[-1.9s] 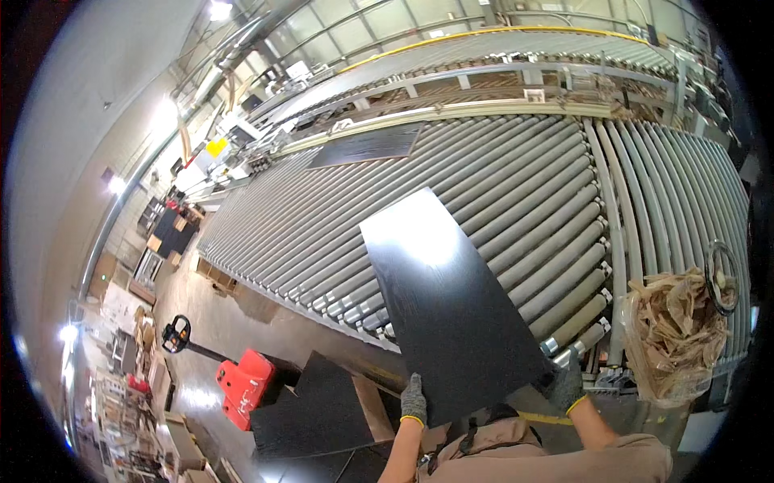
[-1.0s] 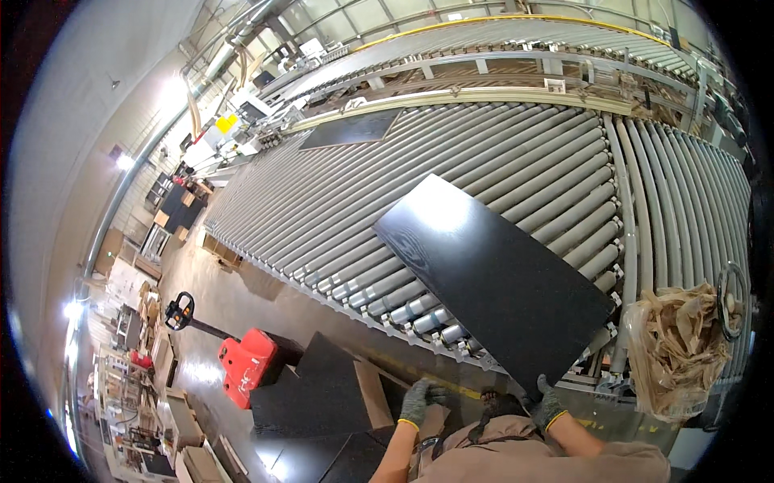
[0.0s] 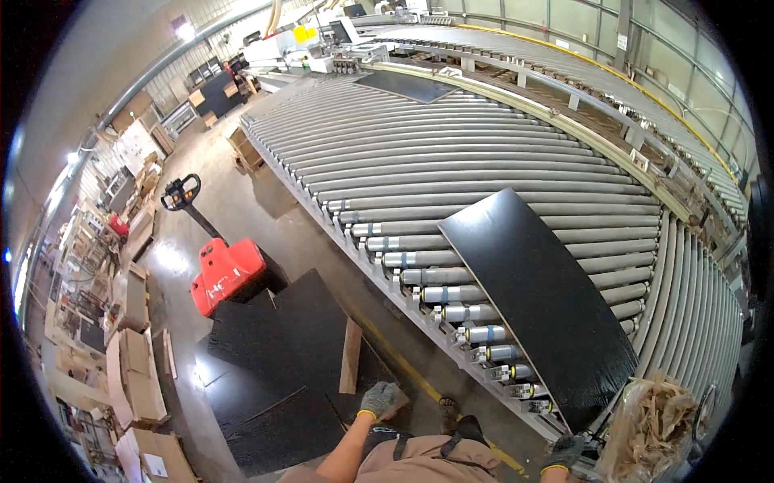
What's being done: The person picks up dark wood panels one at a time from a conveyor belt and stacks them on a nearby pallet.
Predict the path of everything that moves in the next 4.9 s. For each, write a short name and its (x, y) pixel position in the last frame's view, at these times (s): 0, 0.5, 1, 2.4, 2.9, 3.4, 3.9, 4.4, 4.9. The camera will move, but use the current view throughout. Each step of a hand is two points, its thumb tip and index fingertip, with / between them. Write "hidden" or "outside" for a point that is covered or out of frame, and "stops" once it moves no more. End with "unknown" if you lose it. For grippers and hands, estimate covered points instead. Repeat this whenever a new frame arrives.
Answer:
dark wood panel: (544, 302) (491, 124) stops
dark wood panel: (278, 344) (278, 344) (259, 340) (267, 371) (322, 342) (468, 304) (507, 291) (489, 278) (479, 273)
left hand: (391, 396)/(394, 386) (347, 399)/(349, 397) (299, 424)/(305, 425) (284, 442)/(293, 448) (331, 426)/(339, 429) (403, 371)/(398, 371) (444, 362)/(435, 362) (448, 345)/(439, 352) (442, 353)/(449, 339)
right hand: (578, 432)/(568, 435) (370, 375)/(378, 368) (332, 335)/(334, 318) (336, 401)/(346, 397) (427, 394)/(425, 384) (513, 384)/(522, 385) (529, 404)/(536, 402) (486, 416)/(491, 405) (503, 404)/(509, 388)

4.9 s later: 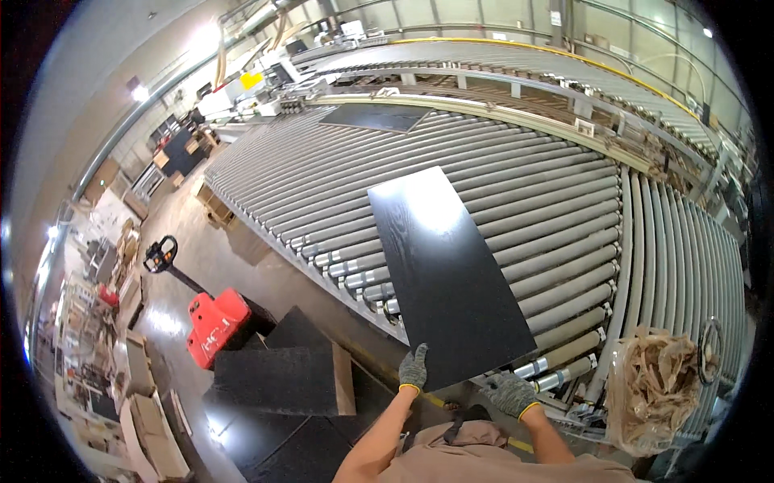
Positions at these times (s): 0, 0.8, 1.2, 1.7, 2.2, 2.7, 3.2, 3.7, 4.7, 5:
dark wood panel: (445, 275) (440, 295) (416, 285) (429, 145) stops
dark wood panel: (276, 380) (276, 380) (276, 380) (276, 380) (261, 375) (263, 380) (272, 408) (291, 411) (428, 337) (451, 312)
left hand: (423, 357)/(427, 342) (510, 416)/(515, 405) (483, 411)/(490, 397) (324, 438)/(328, 439) (350, 452)/(354, 452) (305, 439)/(316, 434) (311, 468)/(319, 472) outside (389, 414)/(387, 403) (414, 406)/(416, 393)
right hand: (486, 393)/(490, 377) (484, 367)/(489, 349) (484, 366)/(493, 339) (395, 385)/(396, 360) (321, 374)/(323, 355) (315, 367)/(324, 348) (334, 416)/(354, 414) (374, 423)/(366, 416) (493, 402)/(506, 390) (475, 443)/(468, 439)

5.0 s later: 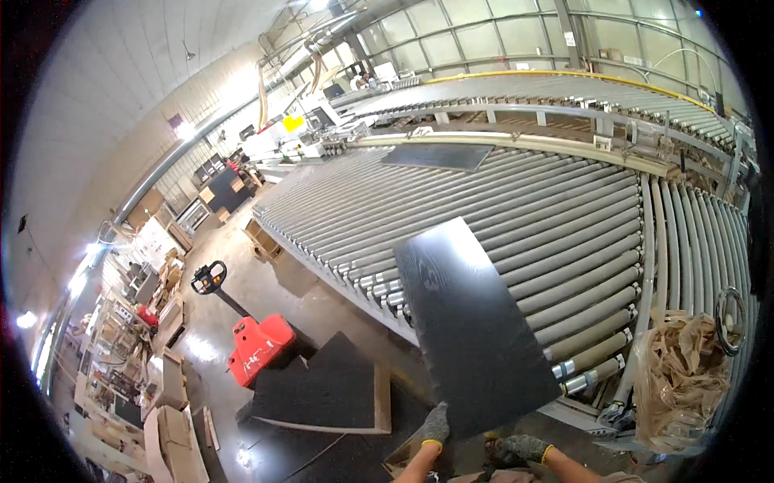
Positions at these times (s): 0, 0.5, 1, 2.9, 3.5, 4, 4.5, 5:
dark wood panel: (474, 324) (480, 315) (505, 314) (373, 198) stops
dark wood panel: (314, 396) (314, 396) (314, 396) (314, 396) (314, 396) (302, 392) (309, 400) (312, 423)
left hand: (441, 416)/(443, 404) (477, 409)/(478, 400) (432, 453)/(426, 449) (425, 452)/(426, 450) (404, 471)/(403, 470) (363, 465)/(369, 469) (350, 453)/(364, 450) (335, 480)/(346, 478)
right hand: (500, 451)/(493, 448) (499, 416)/(494, 416) (535, 414)/(529, 417) (539, 441)/(535, 445) (424, 412)/(432, 410) (360, 380)/(362, 364) (362, 399)/(362, 380) (369, 430)/(369, 427)

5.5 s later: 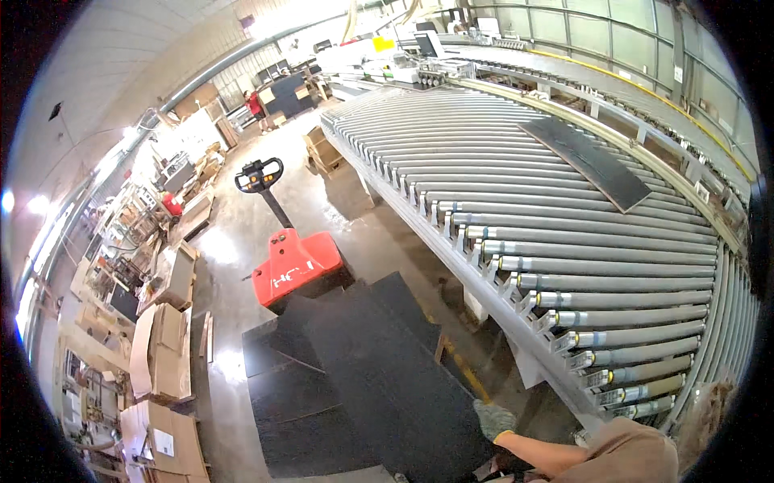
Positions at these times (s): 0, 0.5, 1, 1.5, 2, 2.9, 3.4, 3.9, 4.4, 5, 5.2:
dark wood panel: (393, 380) (537, 339) (585, 355) (585, 349) (579, 353) (584, 340) (586, 333) (590, 328) (589, 324) (585, 324) (583, 327)
left hand: (404, 455)/(395, 447) (467, 450)/(467, 436) (494, 431)/(492, 422) (488, 436)/(500, 421) (487, 437)/(498, 421) (493, 431)/(502, 414) (496, 419)/(507, 404) (501, 416)/(510, 401) (502, 412)/(511, 398) (497, 412)/(506, 397) (496, 415)/(505, 400)
right hand: (481, 411)/(480, 404) (588, 412)/(588, 399) (598, 425)/(598, 426) (594, 428)/(589, 430) (587, 432)/(588, 431) (600, 418)/(599, 412) (602, 410)/(599, 407) (608, 402)/(602, 404) stops

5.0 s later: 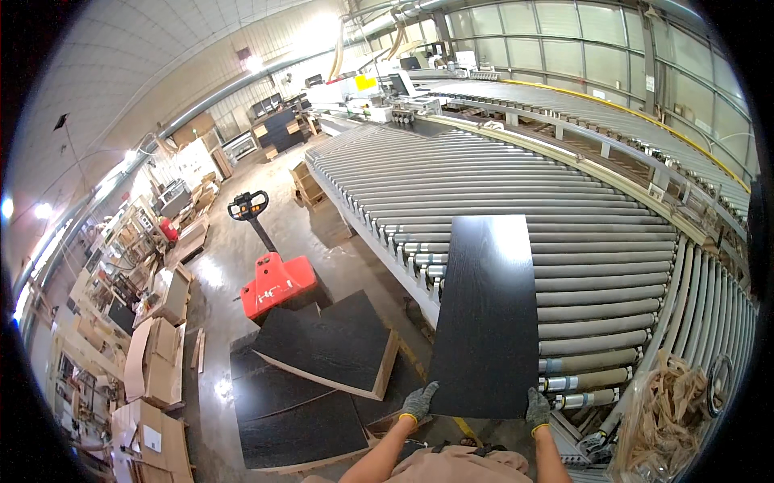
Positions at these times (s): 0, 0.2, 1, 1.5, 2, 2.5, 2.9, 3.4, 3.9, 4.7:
right hand: (533, 390)/(532, 394) (532, 392)/(532, 395) (530, 401)/(531, 395) (528, 405)/(529, 398) (528, 407)/(529, 398) (530, 407)/(531, 398) (527, 407)/(526, 397) (527, 404)/(528, 393) (529, 403)/(526, 393) (530, 397)/(531, 392)

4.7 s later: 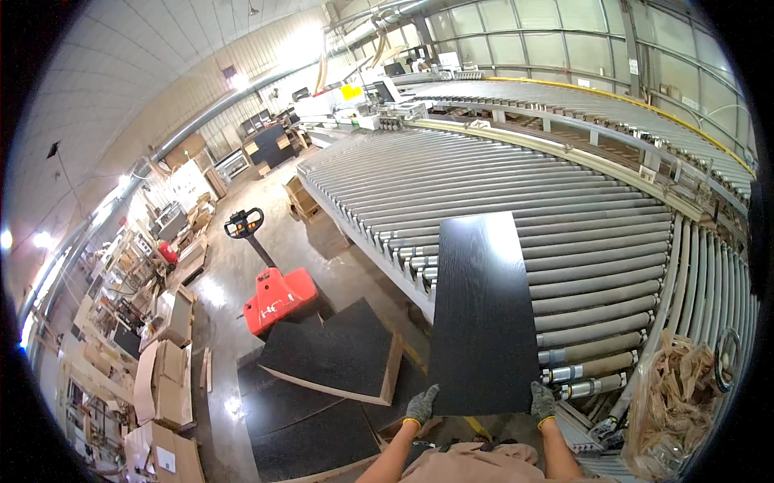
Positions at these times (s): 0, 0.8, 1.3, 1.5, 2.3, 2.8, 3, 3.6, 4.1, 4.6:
dark wood panel: (484, 312) (478, 299) (478, 290) (483, 302) (486, 310) (488, 310) (482, 315) (491, 316) stops
left hand: (426, 400)/(435, 386) (438, 386)/(438, 375) (432, 384)/(432, 369) (436, 388)/(431, 374) (430, 398)/(437, 383) (429, 398)/(438, 384) (427, 399)/(436, 387) (436, 405)/(439, 389) stops
right hand: (532, 389)/(533, 384) (533, 364)/(537, 361) (532, 357)/(536, 355) (532, 368)/(536, 366) (533, 389)/(534, 387) (536, 389)/(535, 388) (535, 392)/(535, 389) (537, 397)/(538, 395) stops

